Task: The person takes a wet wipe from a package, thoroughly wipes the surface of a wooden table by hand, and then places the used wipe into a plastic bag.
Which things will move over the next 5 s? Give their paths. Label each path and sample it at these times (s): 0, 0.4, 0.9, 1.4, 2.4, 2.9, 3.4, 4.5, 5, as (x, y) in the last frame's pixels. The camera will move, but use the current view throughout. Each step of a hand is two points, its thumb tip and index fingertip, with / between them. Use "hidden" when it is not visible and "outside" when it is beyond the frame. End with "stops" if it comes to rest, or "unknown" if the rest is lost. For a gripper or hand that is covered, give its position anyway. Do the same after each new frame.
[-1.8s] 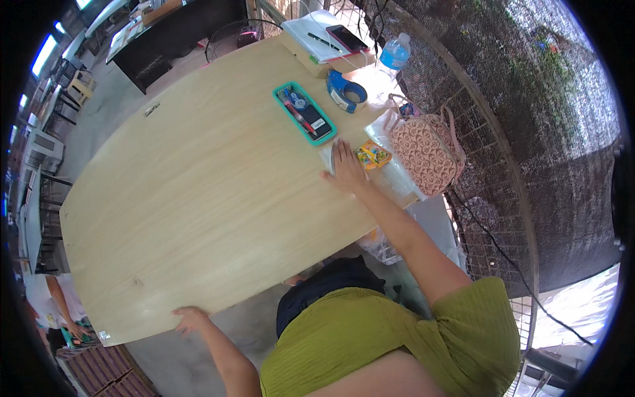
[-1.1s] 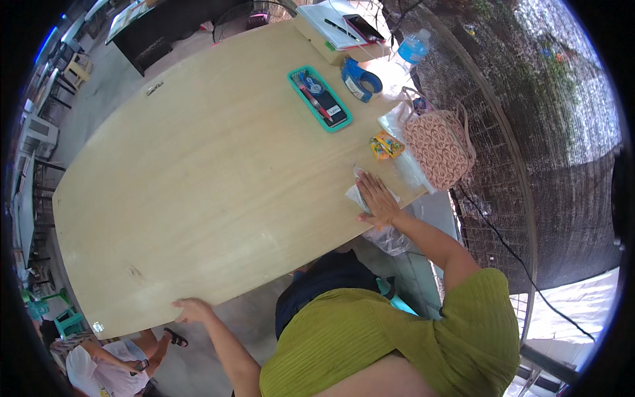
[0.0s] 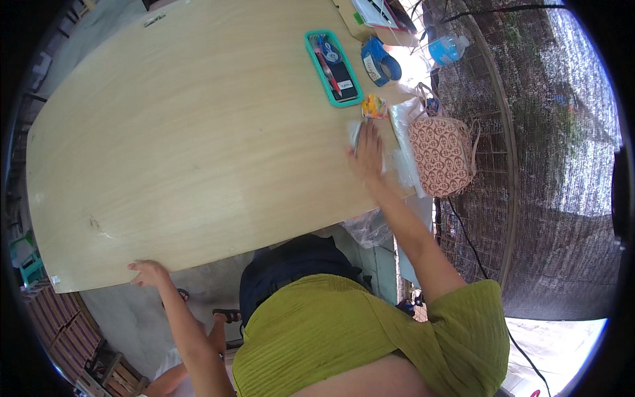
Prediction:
white wet wipe: (361, 141) (354, 143) (358, 141) (297, 119) (369, 139) stops
small yellow-orange packet: (373, 107) (374, 93) (374, 93) (374, 93) (376, 95) (429, 81) (419, 79) stops
teal plastic basket of stationery: (333, 68) (333, 68) (333, 68) (333, 68) (333, 68) (333, 68) (333, 68) (375, 79) (378, 75)
blue tape dispenser: (380, 63) (380, 63) (380, 63) (380, 63) (380, 63) (380, 63) (380, 63) (413, 70) (394, 74)
left hand: (128, 263)/(135, 285) (129, 264)/(136, 286) (129, 263)/(138, 279) (132, 266)/(137, 287) (336, 253)/(369, 107) unknown
right hand: (348, 147)/(366, 124) (353, 141)/(365, 120) (353, 142)/(364, 123) (285, 126)/(308, 97) (377, 113)/(391, 96) (419, 90)/(434, 83) (370, 135)/(371, 117) (404, 84)/(413, 81) (378, 86)/(392, 77)

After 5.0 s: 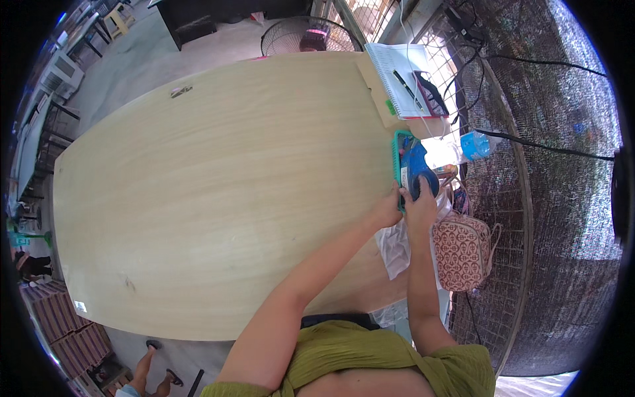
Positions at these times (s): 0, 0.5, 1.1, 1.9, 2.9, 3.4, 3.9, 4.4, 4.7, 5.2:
white wet wipe: (393, 249) (362, 215) (351, 163) (290, 266) (202, 146) (329, 85) (181, 262) (330, 138) (270, 143) (253, 283)
left hand: (394, 204)/(393, 173) (184, 251)/(157, 255) (169, 329)/(162, 341) (169, 326)/(162, 334) (173, 333)/(159, 329) (173, 329)/(159, 331) (171, 329)/(163, 338) (166, 330)/(161, 343) (175, 333)/(163, 342) (166, 328)/(160, 341)
right hand: (401, 187)/(416, 175) (353, 243)/(353, 214) (334, 163)/(334, 135) (280, 281)/(264, 249) (190, 165)/(188, 129) (303, 85)/(320, 63) (181, 285)/(158, 253) (320, 141)/(325, 110) (264, 146)/(271, 114) (251, 296)/(228, 266)

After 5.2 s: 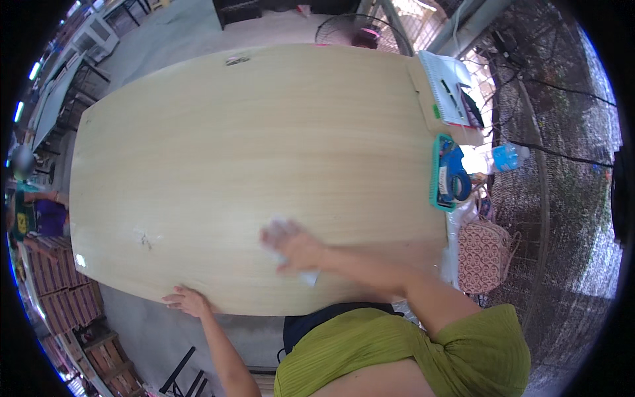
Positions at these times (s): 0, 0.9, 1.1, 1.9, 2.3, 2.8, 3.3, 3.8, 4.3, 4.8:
white wet wipe: (292, 252) (411, 261) (409, 205) (347, 271) (209, 250) (200, 273) (192, 294) (144, 219) (155, 233) (159, 263)
left hand: (175, 284)/(163, 297) (174, 282)/(162, 295) (174, 283)/(164, 298) (176, 284)/(164, 297) (177, 282)/(166, 294) (173, 312)/(173, 304) (119, 288)/(120, 290) (115, 268)/(110, 277) (103, 266)/(103, 280) (102, 267)/(103, 279)
right hand: (282, 266)/(268, 231) (398, 259)/(414, 232) (396, 201)/(412, 173) (331, 280)/(333, 248) (201, 269)/(187, 236) unknown

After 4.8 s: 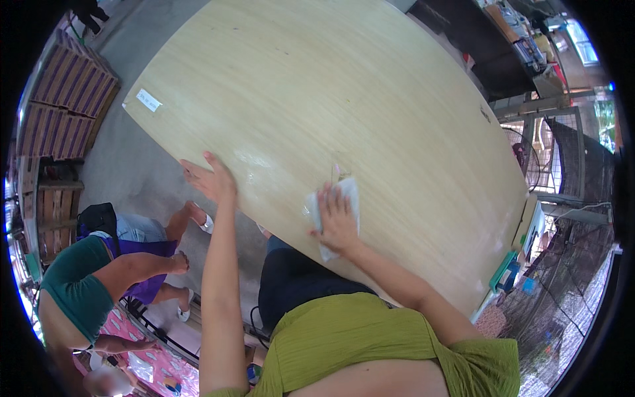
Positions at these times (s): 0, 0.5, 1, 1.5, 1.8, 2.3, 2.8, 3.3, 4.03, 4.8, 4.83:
white wet wipe: (334, 216) (302, 89) (277, 93) (333, 54) (176, 52) (429, 74) (262, 16) (399, 202) (389, 195) (394, 254) (397, 258)
left hand: (207, 152)/(181, 164) (197, 157)/(181, 161) (147, 116)/(139, 124) (159, 119)/(144, 125) (158, 87)/(138, 86) (165, 83)/(145, 75) (164, 81)/(145, 78) (170, 91)/(155, 80) (249, 177)/(237, 141) (320, 172)/(375, 195) (320, 173)/(376, 197)
right hand: (308, 219)/(322, 181) (263, 91)/(292, 62) (259, 99)/(275, 68) (317, 44)/(348, 38) (166, 64)/(174, 35) (414, 57)/(438, 61) (244, 24)/(270, 3) (388, 183)/(419, 184) (405, 182)/(393, 170) (421, 250)/(418, 226) (421, 251)/(420, 229)

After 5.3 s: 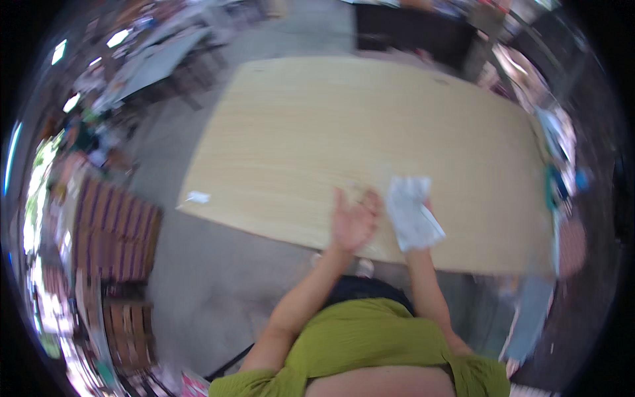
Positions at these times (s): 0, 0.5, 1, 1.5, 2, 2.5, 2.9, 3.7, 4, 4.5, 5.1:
white wet wipe: (413, 212) (401, 225) (391, 194) (398, 195) (360, 260) (355, 198) (369, 193) (395, 181) (356, 192) (344, 179) (348, 181)
left hand: (336, 188)/(368, 186) (360, 203)/(397, 215) (370, 178)/(390, 165) (368, 178)/(376, 167) (341, 213)/(362, 205) (387, 224)/(376, 186) (396, 254)/(389, 199) (357, 230)/(376, 208) (352, 218)/(364, 192) (340, 220)/(355, 193) (345, 222)/(353, 197)
right hand: (426, 194)/(414, 181) (410, 192)/(392, 187) (407, 164)/(382, 160) (409, 155)/(409, 148) (376, 195)/(334, 183) (392, 206)/(374, 189) (395, 188)/(369, 182) (398, 160)/(392, 176) (376, 166)/(361, 173) (346, 152)/(345, 170) (368, 153)/(354, 170)

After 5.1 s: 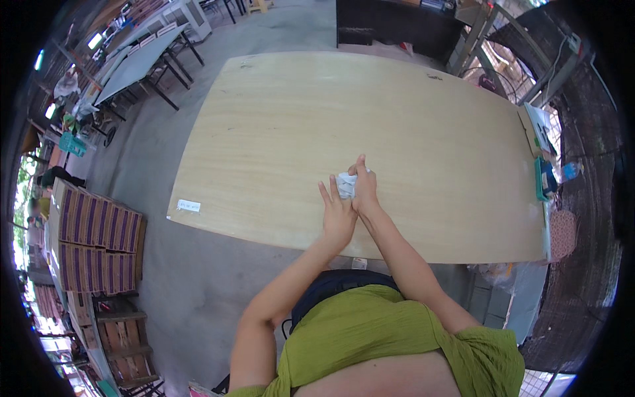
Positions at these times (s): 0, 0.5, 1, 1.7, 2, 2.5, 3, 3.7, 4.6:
white wet wipe: (346, 185) (414, 136) (367, 204) (372, 189) (378, 216) (390, 171) (389, 208) (372, 197) (376, 188)
left hand: (345, 225)/(351, 199) (335, 244)/(380, 215) (321, 205)/(368, 190) (299, 188)/(366, 167) (336, 203)/(391, 199) (397, 206)/(360, 155) (375, 192)/(396, 187) (370, 198)/(374, 179) (366, 186)/(377, 190)
right hand: (365, 154)/(351, 172) (438, 118)/(423, 121) (390, 169)/(376, 186) (405, 174)/(382, 176) (419, 174)/(401, 213) (456, 167)/(403, 138) (458, 176)/(425, 138) (367, 233)/(371, 210) (381, 201)/(361, 210)

